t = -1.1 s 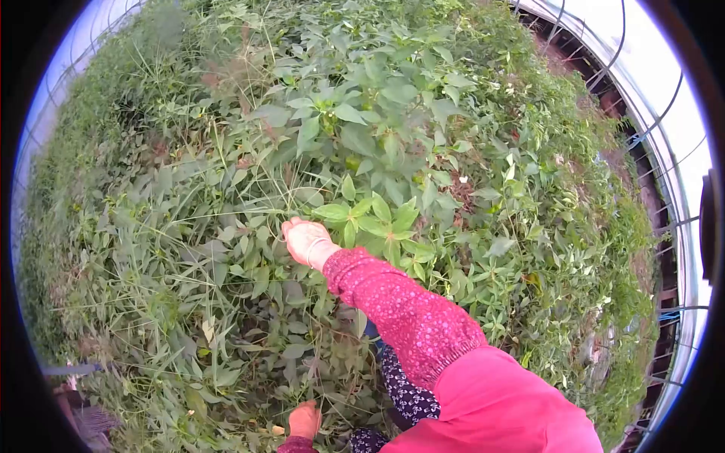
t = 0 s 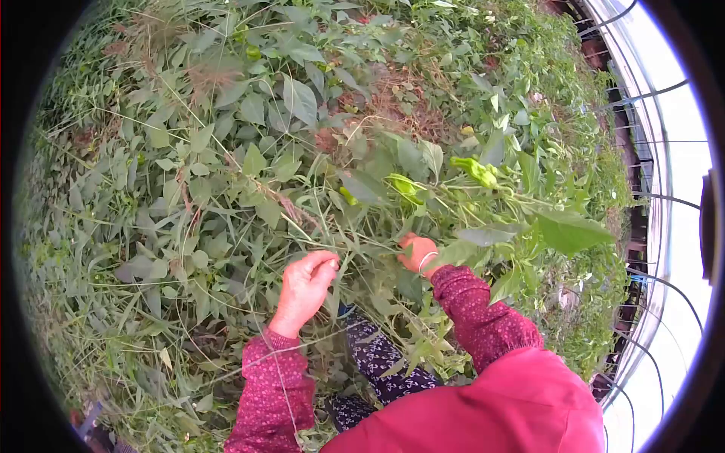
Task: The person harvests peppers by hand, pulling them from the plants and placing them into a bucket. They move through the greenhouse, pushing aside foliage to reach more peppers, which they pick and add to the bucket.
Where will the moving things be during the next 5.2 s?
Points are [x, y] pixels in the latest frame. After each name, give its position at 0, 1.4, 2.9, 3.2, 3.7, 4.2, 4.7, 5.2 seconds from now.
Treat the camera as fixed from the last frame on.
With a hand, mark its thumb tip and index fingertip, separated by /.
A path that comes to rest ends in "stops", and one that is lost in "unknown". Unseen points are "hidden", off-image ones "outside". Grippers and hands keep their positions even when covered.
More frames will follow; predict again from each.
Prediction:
pepper plant branch: [476, 204] [445, 261] [444, 250] [448, 250] [453, 248] [449, 250] [438, 275] [442, 266]
pale yellow-green pepper: hidden hidden [419, 271] [412, 272] [413, 269] [412, 271] [399, 302] [410, 292]
plump green pepper: hidden hidden hidden hidden hidden hidden [301, 236] [338, 267]
left hand: [331, 264]/[334, 258] [340, 239]/[344, 233] [339, 255]/[342, 241] [338, 261]/[332, 246] [339, 257]/[332, 247] [338, 276]/[338, 264] [296, 208]/[295, 203] [359, 243]/[362, 239]
right hand: [399, 254]/[402, 246] [363, 302]/[362, 288] [439, 242]/[430, 240] [438, 242]/[431, 237] [442, 236]/[435, 235] [442, 240]/[433, 237] [413, 275]/[402, 272] [429, 266]/[415, 266]

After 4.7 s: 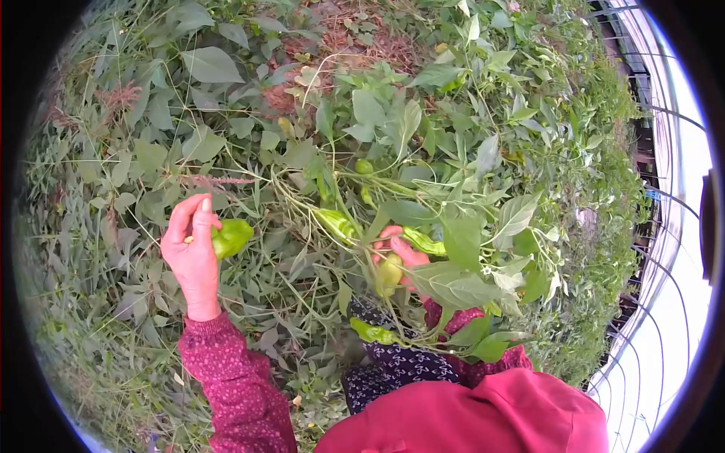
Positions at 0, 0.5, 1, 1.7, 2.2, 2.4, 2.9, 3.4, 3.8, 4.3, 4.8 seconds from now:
pepper plant branch: [431, 232] [431, 187] [491, 165] [509, 234] [474, 226] [465, 217] [438, 230] [435, 224] [410, 252] [451, 214] [460, 191]
pale yellow-green pepper: [387, 275] [400, 259] [401, 254] [376, 279] [387, 244] [395, 236] [388, 249] [392, 272] [385, 285] [401, 278] [366, 368]
plump green pepper: [230, 238] [313, 242] [298, 249] [273, 260] [255, 296] [244, 320] [302, 326] [347, 327] [374, 326] [313, 364] [355, 414]
small green pepper: [325, 187] [325, 187] [310, 198] [285, 217] [265, 241] [252, 257] hidden hidden hidden hidden hidden
long green pepper: [336, 224] [336, 224] [336, 224] [336, 224] [336, 224] [336, 224] [336, 224] [336, 224] [325, 277] [340, 358] [314, 398]
left hand: [212, 207]/[212, 199] [331, 207]/[335, 201] [344, 208]/[339, 198] [321, 229]/[317, 230] [270, 246]/[262, 244] [239, 285]/[232, 280] [345, 260]/[346, 235] [367, 251]/[367, 240] [348, 291]/[352, 277] [308, 325]/[308, 320] [345, 398]/[339, 387]
right hand: [398, 238]/[385, 236] [417, 221]/[401, 224] [414, 219]/[397, 218] [385, 239]/[370, 239] [410, 203]/[395, 202] [415, 196]/[401, 195] [411, 203]/[394, 202] [405, 225]/[387, 223] [386, 251]/[368, 249] [408, 232]/[387, 226] [322, 363]/[311, 357]

